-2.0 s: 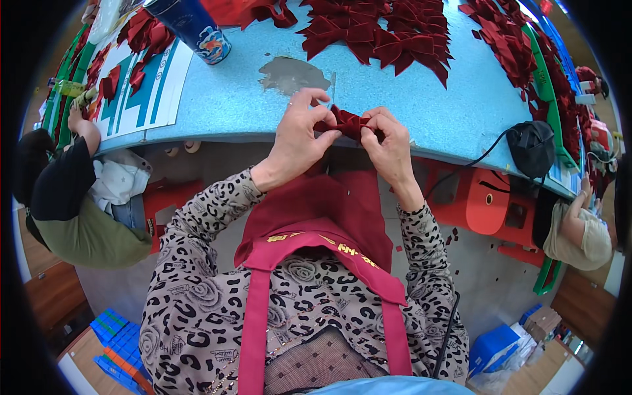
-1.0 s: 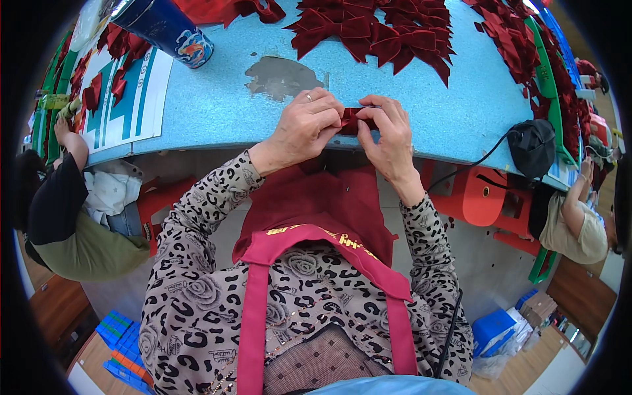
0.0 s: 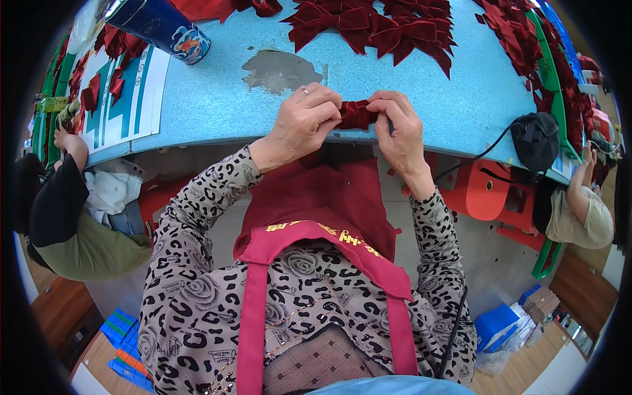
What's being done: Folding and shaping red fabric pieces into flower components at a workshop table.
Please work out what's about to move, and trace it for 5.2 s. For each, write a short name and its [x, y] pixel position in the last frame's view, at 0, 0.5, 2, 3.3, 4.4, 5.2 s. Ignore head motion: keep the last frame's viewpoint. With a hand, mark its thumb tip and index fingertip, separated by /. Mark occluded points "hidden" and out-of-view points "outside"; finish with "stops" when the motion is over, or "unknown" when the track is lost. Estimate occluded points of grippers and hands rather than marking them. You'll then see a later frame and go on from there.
dark red velvet bow: [354, 115] [359, 114] [377, 111] [373, 113] [367, 120] [357, 117]
left hand: [336, 119]/[333, 116] [340, 121]/[336, 118] [370, 115]/[370, 107] [364, 113]/[365, 108] [359, 116]/[356, 112] [350, 113]/[355, 104]
right hand: [378, 115]/[373, 107] [377, 116]/[373, 109] [392, 114]/[392, 109] [385, 117]/[386, 113] [379, 125]/[383, 124] [370, 113]/[373, 114]

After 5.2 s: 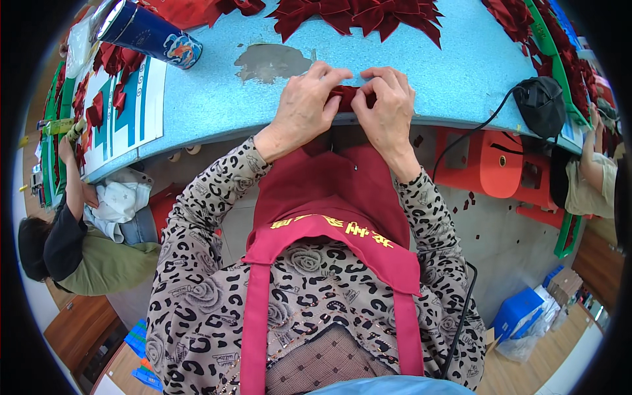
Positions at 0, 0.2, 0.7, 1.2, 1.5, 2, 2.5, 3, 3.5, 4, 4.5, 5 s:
dark red velvet bow: [348, 99] [349, 99] [368, 98] [371, 99] [352, 111] [336, 119] [342, 119] [360, 125] [366, 128] [375, 134] [379, 129] [375, 115]
left hand: [339, 94]/[344, 83] [339, 97]/[349, 88] [351, 92]/[350, 86] [358, 92]/[351, 88] [341, 114]/[333, 106] [327, 126]/[318, 115] [332, 123]/[325, 110] [350, 130]/[351, 117] [359, 135]/[361, 126] [361, 139]/[368, 134] [375, 139]/[376, 128] [370, 132]/[376, 119]
right hand: [363, 94]/[366, 94] [365, 96]/[367, 97] [394, 95]/[391, 86] [388, 98]/[388, 87] [372, 108]/[369, 97] [364, 121]/[361, 113] [369, 129]/[367, 114] [379, 129]/[374, 115] [380, 133]/[373, 118] [385, 130]/[377, 115] [387, 126]/[383, 114] [388, 114]/[386, 102]

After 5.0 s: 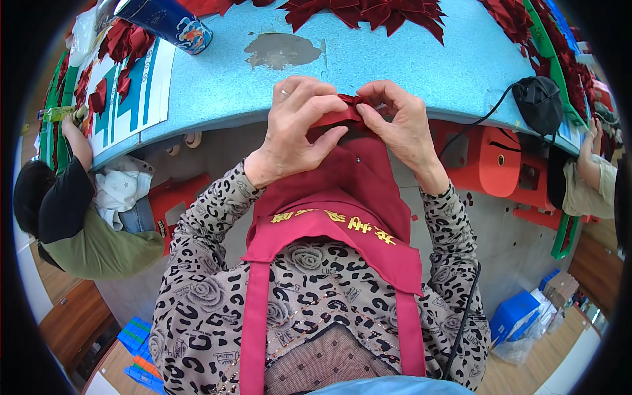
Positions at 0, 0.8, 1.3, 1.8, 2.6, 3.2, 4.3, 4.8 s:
dark red velvet bow: [346, 110] [343, 127] [341, 119] [358, 119] [354, 121] [362, 117] [344, 99] [344, 114]
left hand: [341, 129]/[343, 115] [336, 135]/[337, 127] [330, 115]/[325, 111] [347, 120]/[348, 108] [329, 131]/[338, 127] [323, 131]/[335, 131] [323, 105]/[321, 93] [329, 115]/[326, 104]
right hand: [362, 107]/[360, 94] [352, 125]/[346, 113] [370, 121]/[365, 103] [369, 133]/[366, 112] [372, 135]/[374, 121] [388, 136]/[394, 120] [397, 99]/[397, 87] [373, 115]/[370, 108]

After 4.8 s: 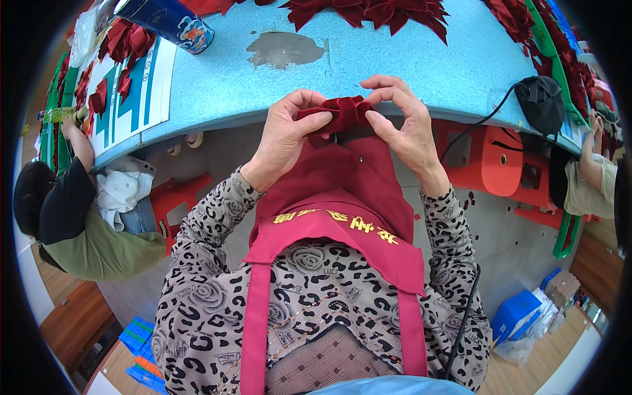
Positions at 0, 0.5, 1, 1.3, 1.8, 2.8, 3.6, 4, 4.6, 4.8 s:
dark red velvet bow: [343, 113] [343, 129] [336, 110] [359, 98] [377, 102] [368, 107] [341, 122] [339, 135] [347, 147] [338, 142]
left hand: [327, 114]/[325, 102] [334, 131]/[333, 117] [321, 107]/[324, 103] [335, 103]/[349, 101] [352, 107]/[371, 102] [355, 108]/[356, 86] [329, 137]/[344, 117] [325, 145]/[342, 133] [334, 156]/[350, 149] [330, 158]/[340, 140]
right hand: [373, 114]/[370, 106] [363, 127]/[358, 126] [373, 116]/[376, 100] [384, 117]/[390, 101] [395, 112]/[400, 96] [370, 123]/[386, 110] [353, 152]/[350, 141] [359, 150]/[365, 144] [358, 153]/[357, 150] [359, 142]/[356, 142]

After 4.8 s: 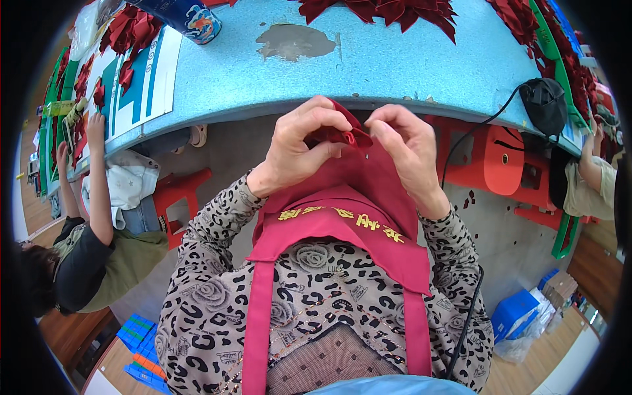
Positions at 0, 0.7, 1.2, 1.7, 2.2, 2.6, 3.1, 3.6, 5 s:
dark red velvet bow: [349, 131] [354, 126] [350, 127] [347, 121] [346, 119] [354, 119] [353, 128] [365, 127] [358, 124]
left hand: [339, 149]/[351, 128] [347, 143]/[358, 120] [343, 138]/[354, 119] [347, 134]/[350, 112] [347, 124]/[354, 108] [353, 119]/[362, 109] [350, 125]/[360, 118] [364, 123]/[366, 113] [357, 120]/[363, 118]
right hand: [372, 132]/[369, 132] [380, 141]/[377, 136] [370, 155]/[370, 157] [369, 133]/[373, 127] [371, 122]/[368, 111] [374, 119]/[372, 116] [370, 129]/[367, 124] [384, 129]/[384, 124] [376, 128]/[375, 119]

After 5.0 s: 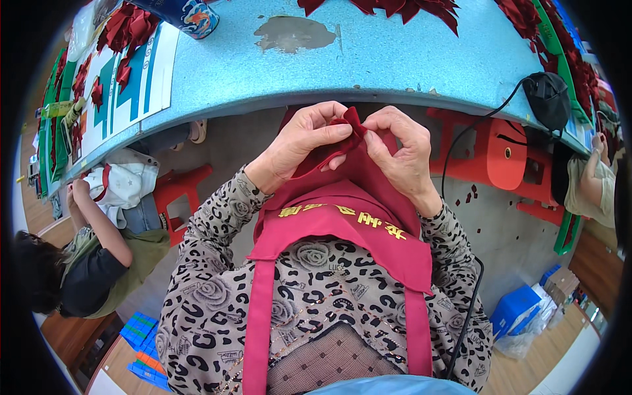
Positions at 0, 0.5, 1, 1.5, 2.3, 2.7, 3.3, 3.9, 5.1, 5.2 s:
dark red velvet bow: [349, 132] [341, 130] [342, 129] [353, 120] [308, 137] [296, 139] [321, 141] [330, 132] [339, 114] [342, 113]
left hand: [348, 128]/[354, 125] [345, 132]/[351, 124] [350, 136]/[355, 121] [352, 129]/[356, 110] [274, 131]/[293, 137] [279, 141]/[296, 143] [303, 150]/[307, 140] [311, 127]/[324, 124] [296, 130]/[303, 116] [296, 128]/[303, 118]
right hand: [370, 136]/[368, 126] [361, 131]/[361, 123] [369, 123]/[369, 117] [371, 121]/[369, 116] [336, 142]/[340, 132] [327, 149]/[329, 140] [350, 145]/[361, 122] [355, 140]/[366, 122] [363, 127]/[364, 103] [365, 126]/[365, 103]

